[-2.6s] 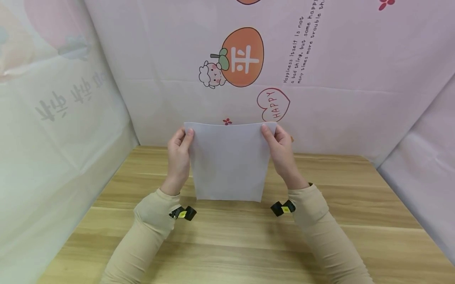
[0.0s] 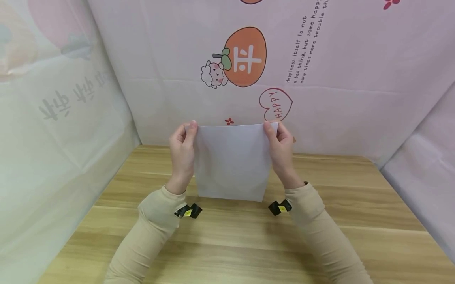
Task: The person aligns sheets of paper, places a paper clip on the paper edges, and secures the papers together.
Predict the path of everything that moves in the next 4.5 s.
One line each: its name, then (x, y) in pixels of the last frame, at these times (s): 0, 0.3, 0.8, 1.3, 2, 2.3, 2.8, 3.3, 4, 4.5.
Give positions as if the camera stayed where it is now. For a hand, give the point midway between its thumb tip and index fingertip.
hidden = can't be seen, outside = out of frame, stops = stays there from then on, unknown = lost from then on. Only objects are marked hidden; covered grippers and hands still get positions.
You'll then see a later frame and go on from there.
right hand: (270, 126) (270, 125) (271, 124) (270, 124) (271, 122) (270, 128) (272, 128) (275, 129) (275, 131) (279, 134)

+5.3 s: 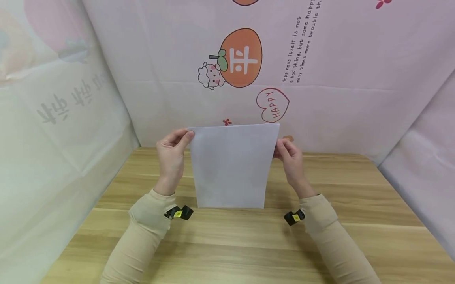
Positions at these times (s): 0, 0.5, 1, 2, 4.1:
right hand: (280, 144) (278, 150) (277, 152) (271, 156) (267, 151)

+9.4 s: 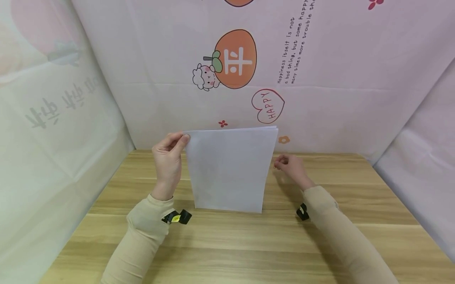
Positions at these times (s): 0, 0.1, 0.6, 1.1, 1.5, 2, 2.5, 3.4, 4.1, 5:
red paper clip: hidden hidden hidden (278, 165) (280, 164) (283, 161) (286, 156) (286, 152) (280, 151) (268, 150)
right hand: (280, 163) (280, 163) (282, 162) (283, 161) (285, 159) (289, 155) (292, 152) (293, 146) (287, 147) (275, 145)

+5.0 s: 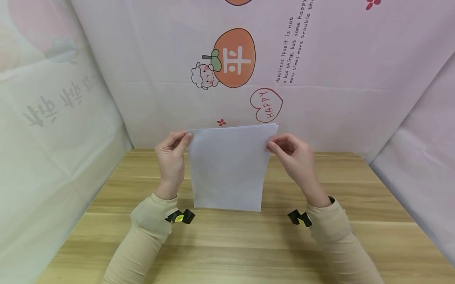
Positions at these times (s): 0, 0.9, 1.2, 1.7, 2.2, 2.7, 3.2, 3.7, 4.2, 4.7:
red paper clip: (267, 148) (253, 144) (249, 142) (239, 139) (235, 130) (230, 128) (223, 125) (218, 125) (213, 125) (211, 125)
right hand: (274, 144) (261, 140) (255, 137) (246, 134) (242, 127) (236, 124) (230, 120) (224, 119) (219, 120) (216, 120)

